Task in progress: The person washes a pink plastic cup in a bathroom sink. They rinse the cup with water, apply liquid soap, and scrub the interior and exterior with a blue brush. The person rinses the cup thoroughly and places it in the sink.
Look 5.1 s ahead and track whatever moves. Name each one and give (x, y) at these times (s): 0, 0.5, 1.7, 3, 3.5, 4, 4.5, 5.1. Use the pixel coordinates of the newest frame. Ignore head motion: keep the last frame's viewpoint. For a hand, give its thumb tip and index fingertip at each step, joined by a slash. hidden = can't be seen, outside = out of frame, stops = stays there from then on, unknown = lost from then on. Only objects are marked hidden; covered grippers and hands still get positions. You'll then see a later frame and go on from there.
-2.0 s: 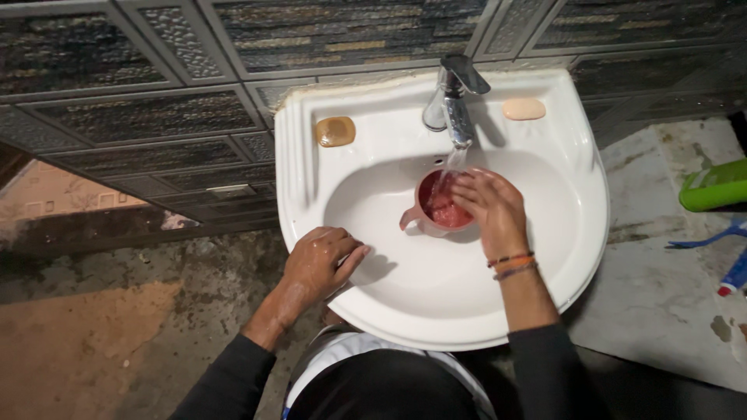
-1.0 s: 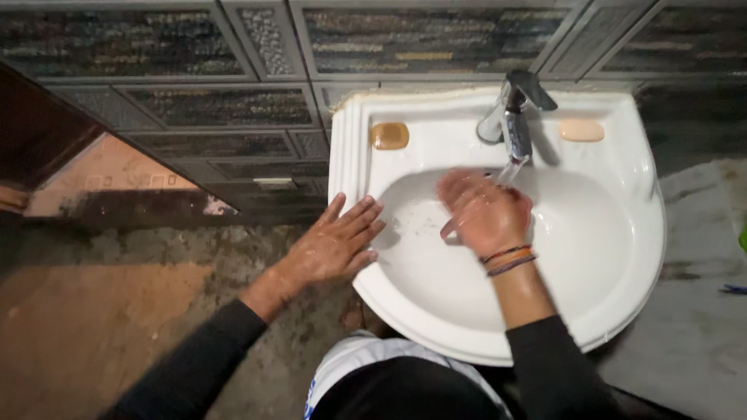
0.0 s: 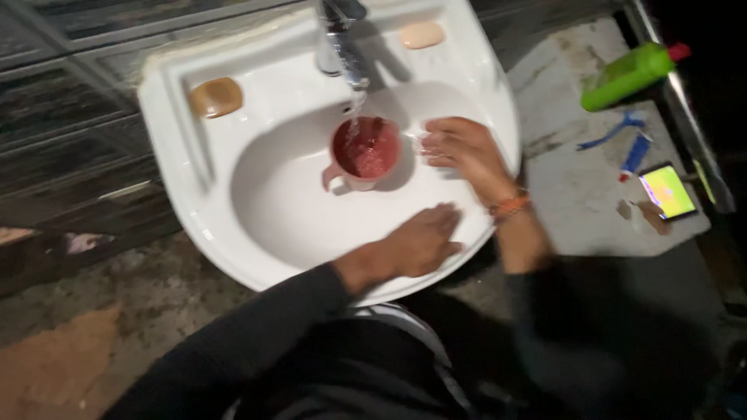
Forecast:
left hand: (457, 253)/(456, 235) (322, 228)/(313, 223) (349, 103)/(355, 97) (329, 90)/(337, 98) (347, 110)/(345, 90) (330, 95)/(346, 116) (337, 110)/(344, 108) (344, 195)/(346, 192)
right hand: (436, 137)/(426, 127) (353, 96)/(338, 87) (359, 103)/(351, 91) (344, 110)/(331, 97) (348, 108)/(335, 97) (343, 123)/(338, 112) (348, 121)/(347, 103) (378, 128)/(373, 111)

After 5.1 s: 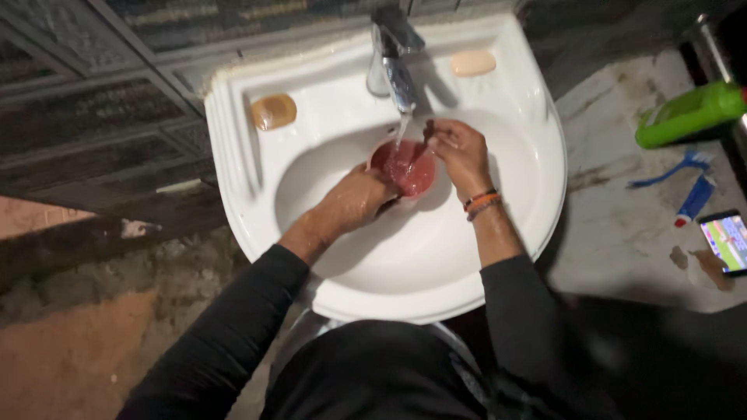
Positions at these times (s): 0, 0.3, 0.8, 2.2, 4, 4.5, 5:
pink plastic cup: (403, 170) (412, 232) (489, 199) (397, 178) (400, 160) stops
green soap bottle with red cap: (693, 115) (693, 115) (693, 115) (693, 115) (707, 102) (728, 94) outside
left hand: (390, 203)/(392, 201) (411, 216)/(412, 209) (471, 136)/(454, 166) (386, 210)/(390, 202) (359, 158)/(359, 158) (383, 179)/(380, 180) (436, 170)/(431, 159)
right hand: (432, 143)/(430, 126) (439, 163)/(423, 157) (444, 173)/(430, 177) (426, 168)/(430, 150) (705, 107)/(727, 99) unknown

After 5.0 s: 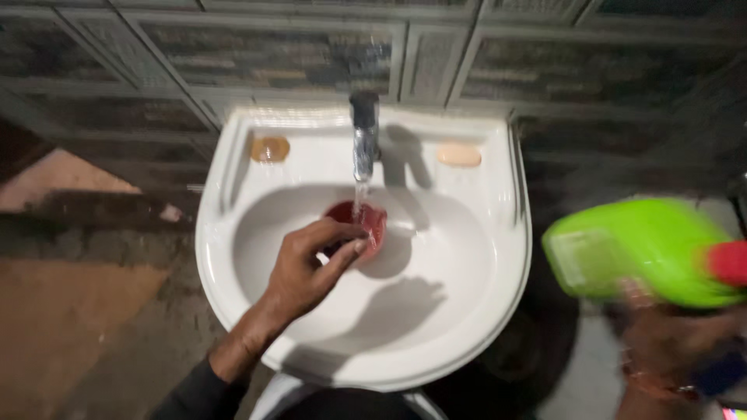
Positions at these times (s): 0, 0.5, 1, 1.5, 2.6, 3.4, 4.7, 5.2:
pink plastic cup: (357, 231) (357, 231) (357, 231) (357, 231) (357, 231) (357, 231) (357, 231) (382, 228)
green soap bottle with red cap: (644, 252) (342, 260) (322, 271) (338, 270) (342, 307) (651, 258) (731, 281) (731, 281)
blue scrub brush: (660, 338) (660, 338) (660, 338) (660, 338) (660, 338) hidden (697, 325) outside
left hand: (357, 247)/(360, 236) (359, 242)/(337, 228) (330, 256)/(345, 228) (359, 239)/(348, 233) (357, 265)/(345, 263) (444, 252)/(458, 235) (394, 266)/(400, 250) (360, 257)/(370, 231)
right hand: (599, 292)/(667, 269) (353, 284)/(374, 224) (346, 295)/(364, 234) (341, 283)/(377, 230) (343, 320)/(358, 278) (644, 251)/(712, 242) (636, 343)/(657, 355) (647, 419)/(651, 416)

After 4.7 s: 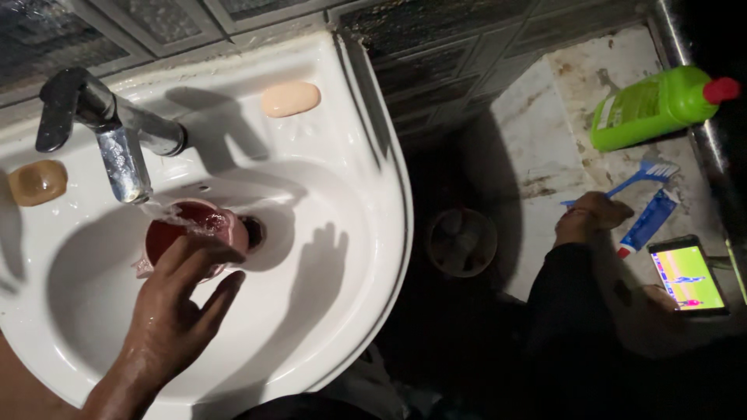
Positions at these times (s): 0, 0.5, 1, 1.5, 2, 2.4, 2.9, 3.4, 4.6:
pink plastic cup: (193, 237) (226, 222) (209, 234) (212, 236) (209, 246) (202, 251) (156, 266) (159, 288) (296, 296)
blue scrub brush: (621, 187) (600, 308) (206, 248) (211, 254) (227, 268) (267, 298) (278, 297) (272, 256) (217, 234)
left hand: (238, 279)/(238, 256) (207, 270)/(203, 236) (185, 272)/(197, 263) (185, 273)/(194, 265) (176, 289)/(185, 278) (167, 278)/(168, 239) (128, 306)/(127, 294) (122, 339)/(127, 327) (260, 351)/(264, 333)
right hand: (566, 220)/(587, 225) (572, 311)/(577, 306) (248, 245)/(251, 237) (240, 246)/(254, 235) (250, 255)/(261, 247) (300, 285)/(292, 274) (309, 282)/(309, 269) (310, 257)/(313, 250) (256, 232)/(248, 223)

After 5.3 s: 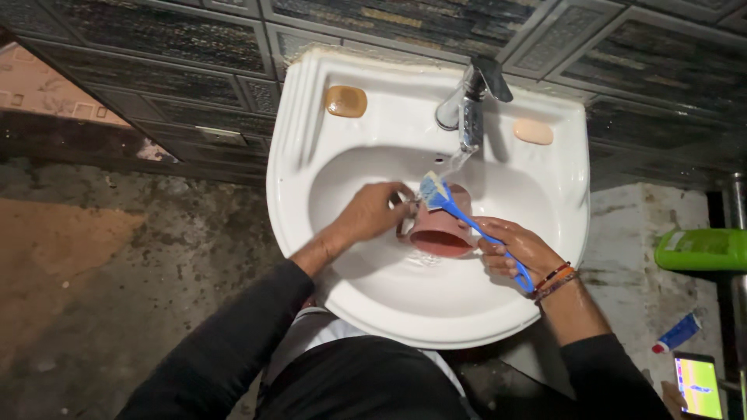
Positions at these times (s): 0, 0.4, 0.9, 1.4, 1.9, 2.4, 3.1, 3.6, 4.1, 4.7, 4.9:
blue scrub brush: (475, 228) (473, 234) (473, 232) (475, 200) (467, 200) (512, 195) (500, 206) (463, 226) (494, 192) (504, 222) (536, 236)
left hand: (412, 213)/(411, 199) (443, 217)/(434, 162) (450, 200)/(446, 169) (440, 158)/(435, 173) (432, 159)/(428, 165) (431, 139)/(442, 143) (433, 161)/(443, 163) (421, 156)/(435, 178) (409, 178)/(402, 194) (457, 169)/(458, 174) (470, 159)/(463, 177)
right hand: (483, 227)/(462, 226) (486, 238)/(462, 232) (492, 239)/(466, 234) (499, 219)/(502, 201) (493, 226)/(483, 217) (522, 226)/(528, 201) (516, 230)/(523, 207) (480, 244)/(464, 246) (479, 223)/(486, 207) (506, 247)/(516, 232) (532, 260)/(542, 246)

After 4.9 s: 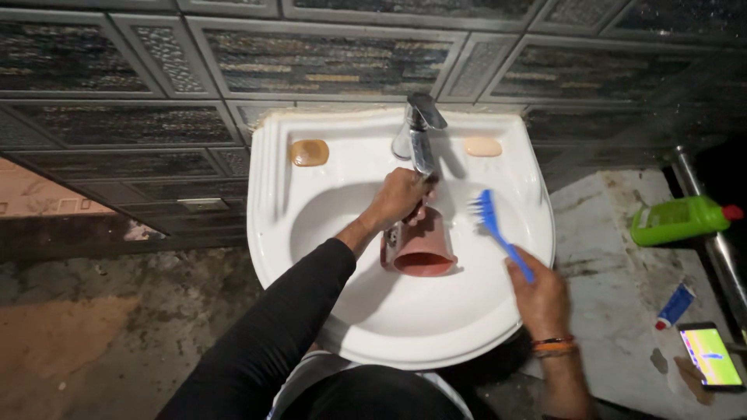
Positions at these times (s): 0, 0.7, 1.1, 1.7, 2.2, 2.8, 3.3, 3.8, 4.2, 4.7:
pink plastic cup: (423, 245) (377, 239) (355, 232) (365, 249) (351, 253) (336, 243) (329, 241) (335, 244) (361, 250) (411, 236)
blue scrub brush: (503, 239) (449, 260) (429, 275) (423, 251) (421, 254) (416, 266) (405, 268) (432, 257) (476, 247) (505, 138)
left hand: (429, 183)/(428, 199) (359, 215)/(371, 206) (331, 224)/(345, 190) (336, 246)/(348, 217) (327, 269)/(313, 238) (310, 253)/(294, 225) (310, 243)/(295, 220) (313, 248)/(300, 218) (333, 248)/(328, 230) (401, 176)/(393, 137)
right hand: (504, 262)/(512, 247) (466, 271)/(468, 256) (448, 279)/(442, 268) (446, 257)/(438, 247) (443, 259)/(434, 244) (438, 267)/(432, 257) (435, 271)/(430, 265) (449, 262)/(443, 259) (491, 261)/(489, 252) (522, 157)/(528, 155)

